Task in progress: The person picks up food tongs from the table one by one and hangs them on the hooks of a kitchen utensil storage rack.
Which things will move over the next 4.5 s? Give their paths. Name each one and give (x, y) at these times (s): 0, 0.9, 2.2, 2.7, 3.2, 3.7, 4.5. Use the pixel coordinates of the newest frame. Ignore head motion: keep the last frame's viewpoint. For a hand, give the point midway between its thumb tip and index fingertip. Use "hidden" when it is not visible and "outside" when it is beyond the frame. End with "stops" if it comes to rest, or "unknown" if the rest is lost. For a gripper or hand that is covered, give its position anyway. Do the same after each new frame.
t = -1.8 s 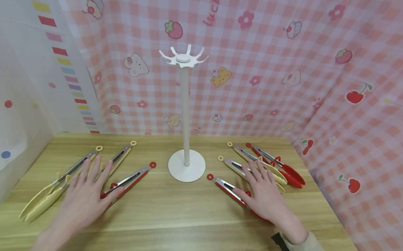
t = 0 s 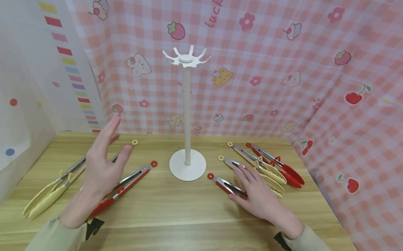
left hand: (130, 130) (138, 103) (163, 65) (174, 62) (178, 64) (181, 67) (177, 61)
right hand: (229, 178) (230, 179) (232, 188) (232, 190) (235, 193) (236, 195) (237, 187)

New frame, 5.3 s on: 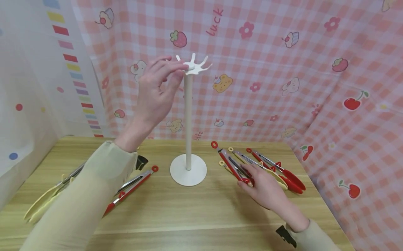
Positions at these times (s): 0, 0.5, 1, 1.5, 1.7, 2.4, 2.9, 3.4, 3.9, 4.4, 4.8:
red silicone-tipped tongs: (241, 176) (240, 164) (237, 153) (237, 144) (238, 140) (238, 132) (237, 126) (237, 120) (235, 112) (233, 108) (231, 107)
right hand: (236, 172) (234, 162) (232, 154) (233, 146) (233, 143) (234, 135) (233, 130) (233, 125) (232, 119) (231, 115) (230, 114)

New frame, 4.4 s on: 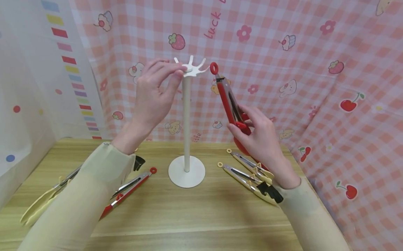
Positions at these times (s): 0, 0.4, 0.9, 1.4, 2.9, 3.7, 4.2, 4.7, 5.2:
red silicone-tipped tongs: (231, 109) (229, 109) (227, 109) (224, 111) (213, 115) (206, 115) (203, 114) (201, 113) (199, 113)
right hand: (229, 117) (228, 115) (226, 115) (223, 116) (210, 120) (203, 120) (199, 119) (196, 119) (193, 118)

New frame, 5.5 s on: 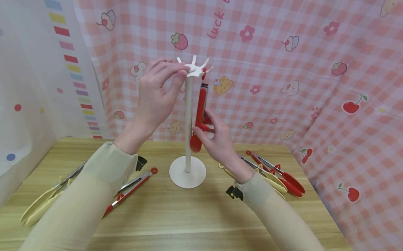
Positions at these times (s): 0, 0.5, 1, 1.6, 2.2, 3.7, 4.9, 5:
right hand: (195, 118) (196, 118) (197, 118) (206, 122) (221, 129) (247, 151) (246, 168) (246, 169)

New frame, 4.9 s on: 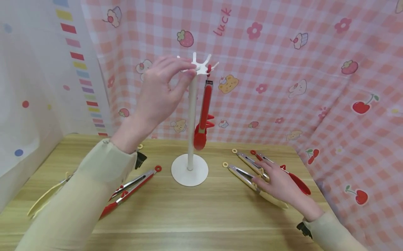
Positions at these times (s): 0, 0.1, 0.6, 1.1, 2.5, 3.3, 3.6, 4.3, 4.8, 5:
yellow silicone-tipped tongs: (253, 183) (253, 183) (253, 183) (253, 183) (253, 183) (254, 182) (254, 182) (254, 181) (253, 172) (254, 166)
right hand: (251, 168) (251, 169) (251, 173) (253, 175) (257, 174) (251, 180) (250, 180) (251, 178) (251, 170) (252, 166)

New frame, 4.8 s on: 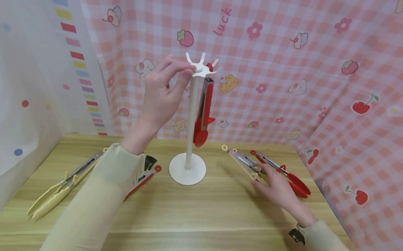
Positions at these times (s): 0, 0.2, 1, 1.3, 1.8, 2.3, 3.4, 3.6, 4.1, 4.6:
yellow silicone-tipped tongs: (253, 172) (254, 166) (252, 153) (251, 147) (248, 140) (244, 130) (240, 118) (240, 116) (236, 115) (232, 117)
right hand: (251, 170) (251, 166) (252, 155) (250, 150) (248, 146) (245, 137) (240, 126) (240, 125) (237, 124) (234, 125)

